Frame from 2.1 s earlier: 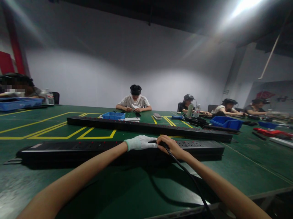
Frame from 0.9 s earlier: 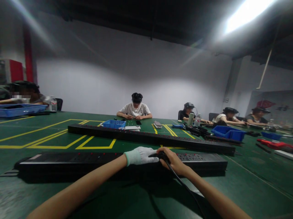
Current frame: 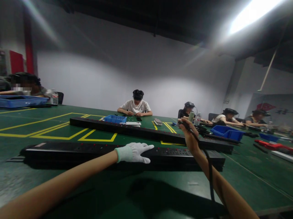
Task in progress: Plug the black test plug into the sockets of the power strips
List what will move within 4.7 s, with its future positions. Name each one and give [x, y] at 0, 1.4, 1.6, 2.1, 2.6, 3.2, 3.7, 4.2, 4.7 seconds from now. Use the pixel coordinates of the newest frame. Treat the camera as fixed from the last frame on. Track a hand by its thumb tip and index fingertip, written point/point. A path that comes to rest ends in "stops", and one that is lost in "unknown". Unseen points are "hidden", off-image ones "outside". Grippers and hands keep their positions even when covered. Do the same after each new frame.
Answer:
black test plug with cable: [184, 123] [154, 149] [153, 151] [160, 152] [162, 150] stops
long black power strip: [130, 156] [130, 156] [130, 156] [139, 156] [144, 156] [141, 157] stops
left hand: [150, 162]/[154, 146] [143, 162]/[148, 146] [143, 162]/[148, 146] [151, 163]/[153, 147] [154, 162]/[157, 147] [154, 164]/[157, 148] stops
right hand: [179, 128]/[179, 122] [152, 154]/[154, 139] [151, 159]/[154, 139] [157, 159]/[159, 138] [160, 159]/[158, 140] [160, 153]/[158, 147] stops

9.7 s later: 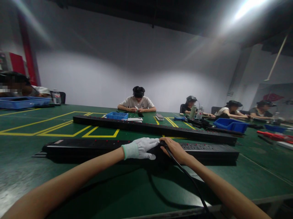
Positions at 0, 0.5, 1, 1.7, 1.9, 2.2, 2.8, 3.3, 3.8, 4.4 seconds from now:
left hand: [155, 159]/[160, 142] [155, 159]/[159, 143] [156, 159]/[160, 143] [156, 159]/[160, 143] [155, 159]/[160, 142] [155, 158]/[159, 142] [156, 158]/[160, 142] [156, 159]/[160, 142] [156, 158]/[160, 142] [153, 156]/[155, 139]

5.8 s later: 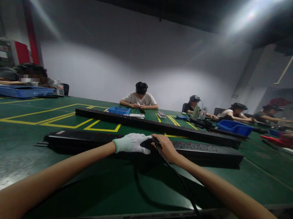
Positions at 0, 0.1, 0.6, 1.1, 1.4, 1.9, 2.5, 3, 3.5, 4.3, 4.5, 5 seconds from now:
black test plug with cable: [155, 141] [155, 141] [159, 140] [162, 141] stops
long black power strip: [145, 148] [145, 148] [152, 147] [155, 147] stops
left hand: [150, 152]/[151, 139] [151, 153]/[150, 140] [159, 153]/[154, 141] [162, 153]/[157, 141] stops
right hand: [154, 143]/[151, 136] [154, 143]/[151, 137] [159, 142]/[156, 138] [162, 143]/[160, 138] stops

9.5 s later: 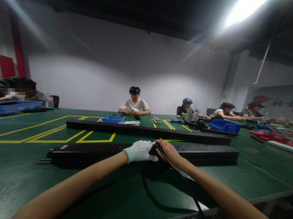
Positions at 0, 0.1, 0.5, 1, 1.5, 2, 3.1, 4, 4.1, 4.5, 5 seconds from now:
left hand: [158, 159]/[153, 146] [158, 159]/[153, 147] [158, 155]/[153, 147] [156, 150]/[154, 148] [157, 151]/[153, 148] unknown
right hand: [157, 149]/[155, 143] [158, 149]/[155, 142] [158, 149]/[155, 142] [159, 149]/[155, 142] [158, 150]/[155, 142] [158, 149]/[154, 142] [159, 153]/[154, 142] [155, 157]/[154, 142] [156, 157]/[154, 142] [157, 155]/[154, 141] [158, 158]/[155, 142]

